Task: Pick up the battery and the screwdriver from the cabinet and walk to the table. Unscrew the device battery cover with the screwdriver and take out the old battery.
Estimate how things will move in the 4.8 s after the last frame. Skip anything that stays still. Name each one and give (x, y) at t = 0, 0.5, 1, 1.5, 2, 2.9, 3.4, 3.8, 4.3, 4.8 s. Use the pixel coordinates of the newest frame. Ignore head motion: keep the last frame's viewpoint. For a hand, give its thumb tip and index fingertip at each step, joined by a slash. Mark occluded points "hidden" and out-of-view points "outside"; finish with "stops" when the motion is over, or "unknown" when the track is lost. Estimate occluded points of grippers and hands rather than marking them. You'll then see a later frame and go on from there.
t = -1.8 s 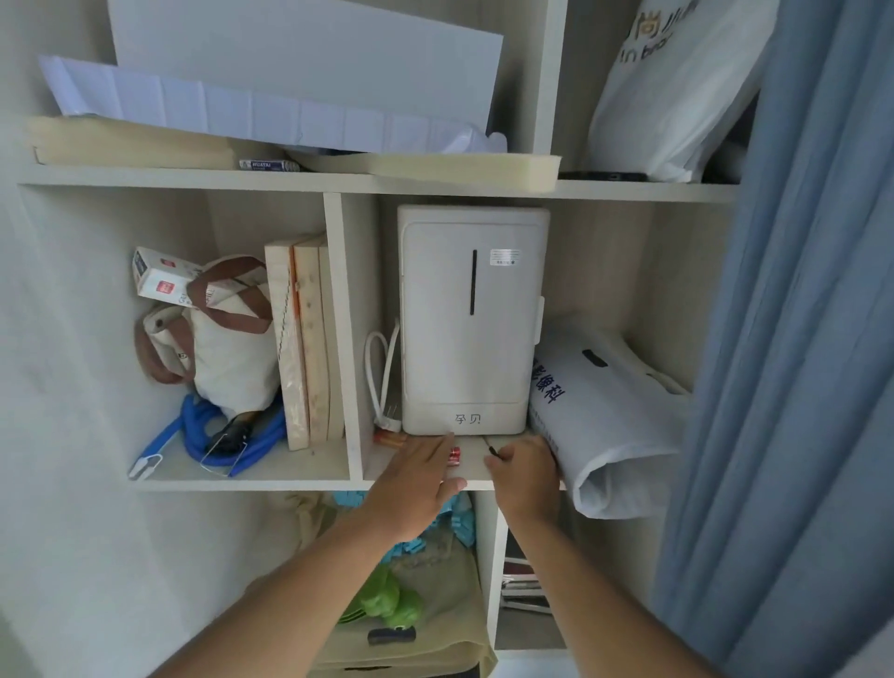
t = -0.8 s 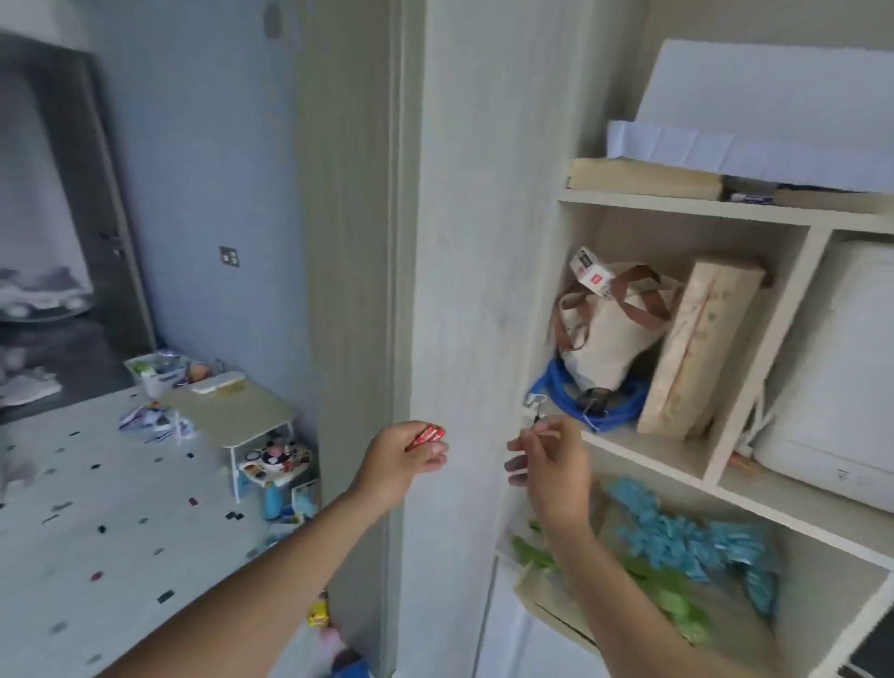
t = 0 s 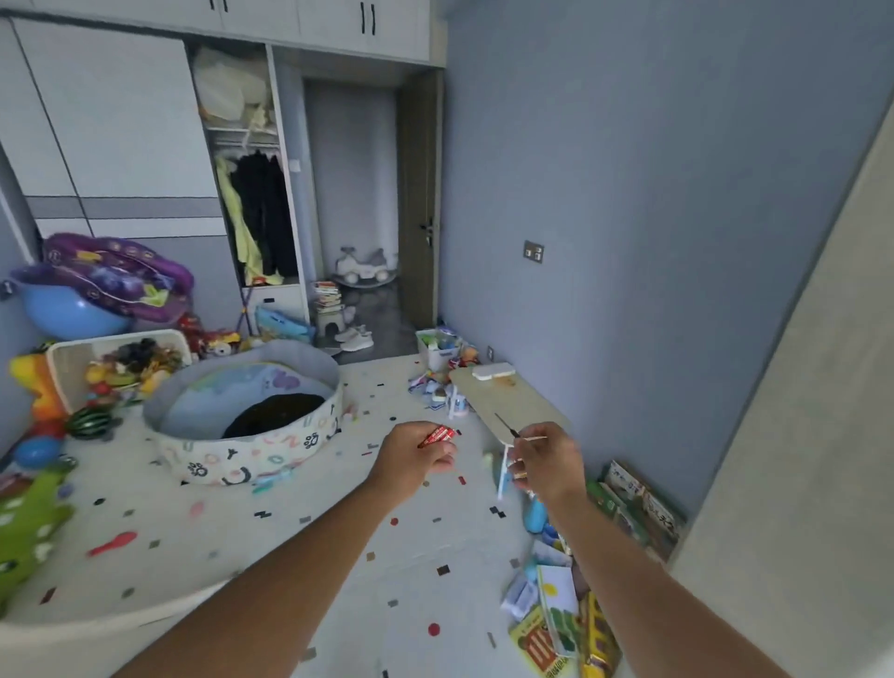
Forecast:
small black-handled screwdriver: (511, 429) (451, 349) (450, 326) (458, 322) (476, 334) (493, 375) (499, 373) (489, 373) (487, 370) (494, 359)
red AA battery: (436, 433) (410, 354) (426, 328) (445, 329) (468, 341) (482, 398) stops
red AA battery: (441, 439) (414, 356) (428, 330) (446, 330) (468, 341) (481, 398) stops
left hand: (445, 448)/(451, 448) (418, 359)/(419, 363) (429, 330)/(432, 332) (447, 327)/(448, 329) (467, 338)/(469, 341) (479, 395)/(488, 391) (477, 391)/(488, 388) (476, 390)/(486, 385) (473, 388)/(486, 380) (491, 355)/(493, 353)
right hand: (525, 453)/(522, 444) (454, 353)/(456, 349) (450, 328)/(454, 326) (458, 324)/(460, 324) (475, 337)/(476, 336) (491, 377)/(491, 375) (497, 375)/(496, 374) (487, 375)/(487, 375) (484, 373)/(485, 372) (496, 360)/(495, 360)

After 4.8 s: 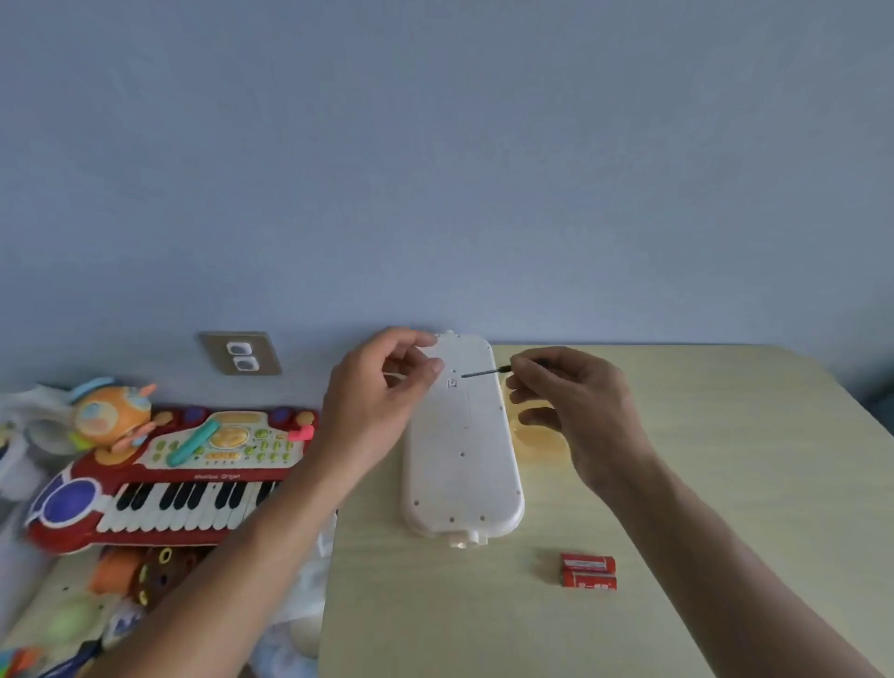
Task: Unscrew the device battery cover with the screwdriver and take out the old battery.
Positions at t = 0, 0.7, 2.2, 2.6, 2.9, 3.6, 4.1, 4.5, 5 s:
small black-handled screwdriver: (496, 370) (469, 353) (456, 364) (455, 365) (455, 365) (463, 352) (481, 361) stops
white battery cover: (457, 404) (457, 404) (457, 404) (457, 404) (457, 404) (457, 404) (459, 398) (451, 396) (440, 392)
left hand: (436, 366)/(435, 347) (462, 335)/(468, 319) (459, 336)/(462, 334) (465, 334)/(464, 333) (465, 331)/(465, 331) (446, 343)/(445, 347) (457, 396)/(450, 381) (469, 382)/(454, 386) (437, 371)/(437, 359)
right hand: (519, 366)/(513, 369) (470, 334)/(473, 350) (451, 355)/(446, 350) (450, 352)/(447, 351) (452, 354)/(446, 349) (459, 343)/(455, 347) (479, 350)/(468, 370) stops

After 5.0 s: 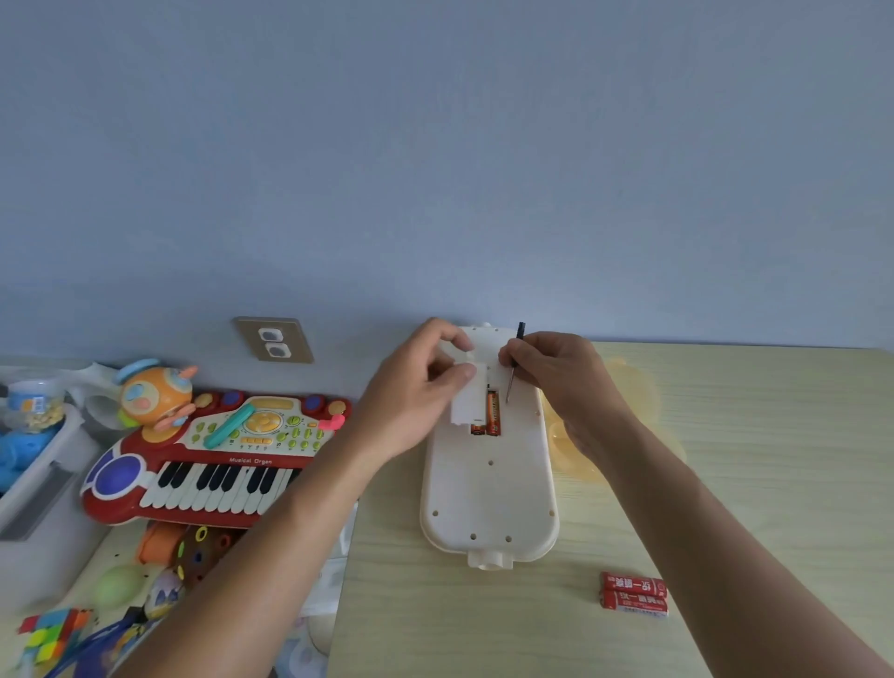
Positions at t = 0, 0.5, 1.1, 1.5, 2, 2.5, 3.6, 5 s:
small black-handled screwdriver: (514, 361) (626, 371) (739, 508) hidden hidden hidden hidden hidden
white battery cover: (469, 391) (408, 434) hidden hidden hidden hidden hidden (411, 434)
orange AA battery: (478, 428) (478, 428) (478, 428) (479, 412) (477, 411) (478, 407) (475, 400) (595, 448)
orange AA battery: (493, 412) (493, 412) (493, 412) (493, 412) (490, 412) (490, 418) (492, 415) (604, 465)
left hand: (468, 367)/(468, 354) (407, 407)/(405, 395) (477, 413)/(472, 390) (465, 399)/(478, 384) (466, 396)/(473, 383) (463, 386)/(475, 381) (479, 392)/(474, 383) (612, 468)/(597, 389)
right hand: (509, 346)/(500, 367) (618, 349)/(608, 355) (707, 490)/(710, 472) (541, 422)/(542, 391) (491, 421)/(509, 414) (500, 414)/(481, 415) (502, 421)/(482, 415) (606, 441)/(611, 427)

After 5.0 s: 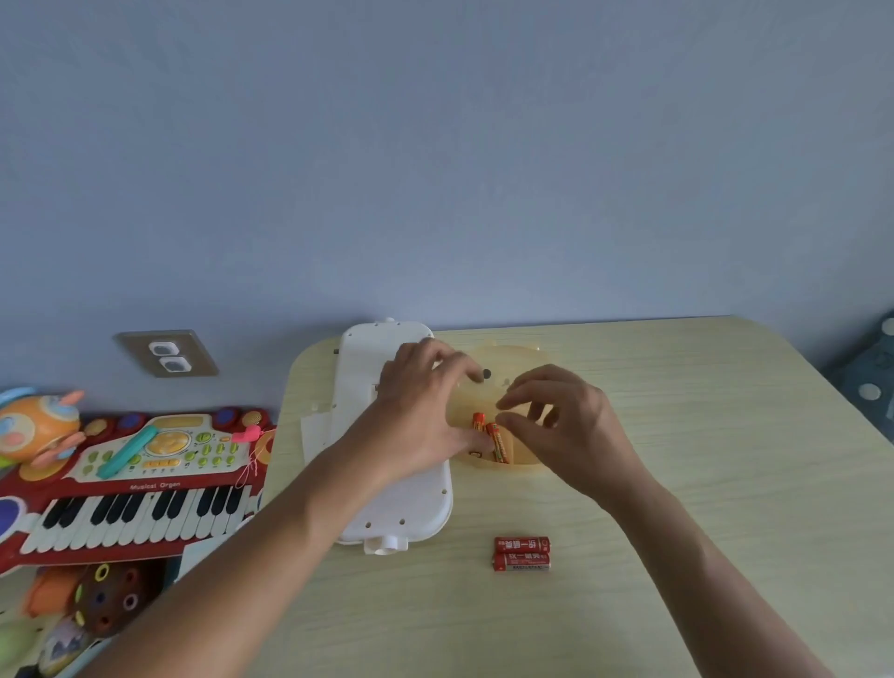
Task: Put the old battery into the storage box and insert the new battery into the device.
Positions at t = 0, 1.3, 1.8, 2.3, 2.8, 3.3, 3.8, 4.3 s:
red AA battery: (521, 544) (521, 544) (521, 544) (534, 550) (544, 532) (494, 447) (398, 391) (403, 382)
red AA battery: (521, 561) (521, 561) (521, 561) (527, 568) (520, 580) (428, 462) (373, 385) (378, 406)
yellow bear-face storage box: (500, 407) (513, 382) stops
left hand: (500, 443)/(486, 372) (487, 382)/(481, 370) (490, 390)/(489, 366) (551, 588)/(545, 548) (525, 583)/(533, 546) (433, 461)/(442, 431) (378, 371)/(378, 358) (384, 378)/(382, 375)
right hand: (494, 419)/(499, 406) (534, 384)/(547, 371) (536, 395)/(542, 372) (536, 543)/(525, 527) (547, 547)/(542, 532) (506, 440)/(500, 434) (402, 378)/(412, 368) (405, 369)/(414, 363)

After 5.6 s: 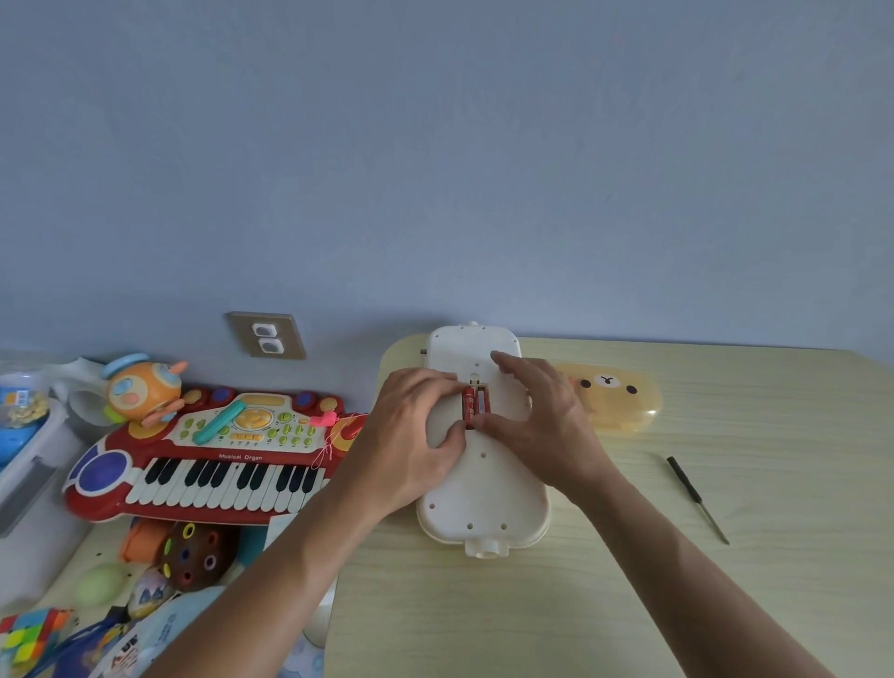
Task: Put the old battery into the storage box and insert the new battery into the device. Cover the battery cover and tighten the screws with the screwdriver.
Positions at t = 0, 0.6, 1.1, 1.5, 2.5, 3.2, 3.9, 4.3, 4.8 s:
small black-handled screwdriver: (697, 499) (697, 499) (697, 499) (697, 499) (697, 499) (697, 499) (697, 499) (696, 487) (685, 443)
white battery cover: hidden hidden (408, 427) (448, 380) (480, 398) (480, 404) (491, 416) stops
left hand: (460, 422)/(463, 383) (449, 408)/(451, 368) (420, 441)/(412, 389) (446, 373)/(449, 341) (485, 385)/(488, 354) (489, 405)/(486, 376) (494, 432)/(460, 355) (503, 448)/(466, 358) (506, 450)/(466, 359)
right hand: (474, 416)/(492, 351) (476, 413)/(491, 358) (478, 459)/(496, 373) (480, 458)/(500, 374) (480, 460)/(498, 374) (480, 461)/(497, 375) (515, 449)/(522, 384) (672, 488)/(701, 489) (680, 439)/(682, 448)

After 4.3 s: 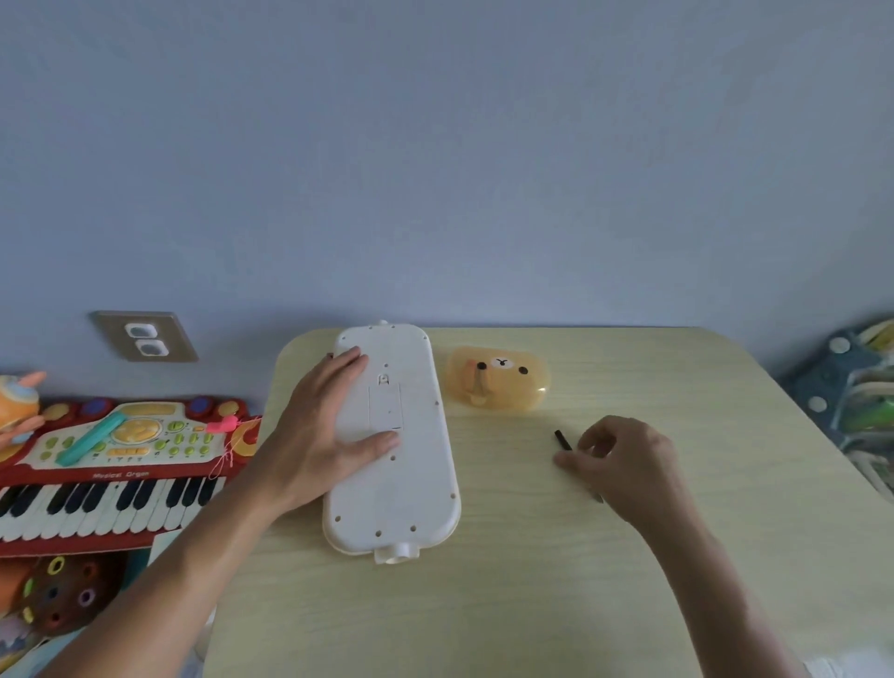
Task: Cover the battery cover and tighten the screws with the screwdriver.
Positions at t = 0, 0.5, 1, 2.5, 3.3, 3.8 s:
small black-handled screwdriver: (573, 454) (561, 415) (388, 340) (381, 355) stops
left hand: (399, 435)/(363, 349) (399, 436)/(362, 350) (399, 431)/(361, 346) (398, 321)/(403, 314) (396, 322)/(406, 307) (403, 326)/(411, 311)
right hand: (557, 458)/(581, 456) (562, 412)/(563, 421) (409, 326)/(395, 327) (390, 344)/(378, 342) (387, 344)/(379, 351) (381, 339)/(394, 357)

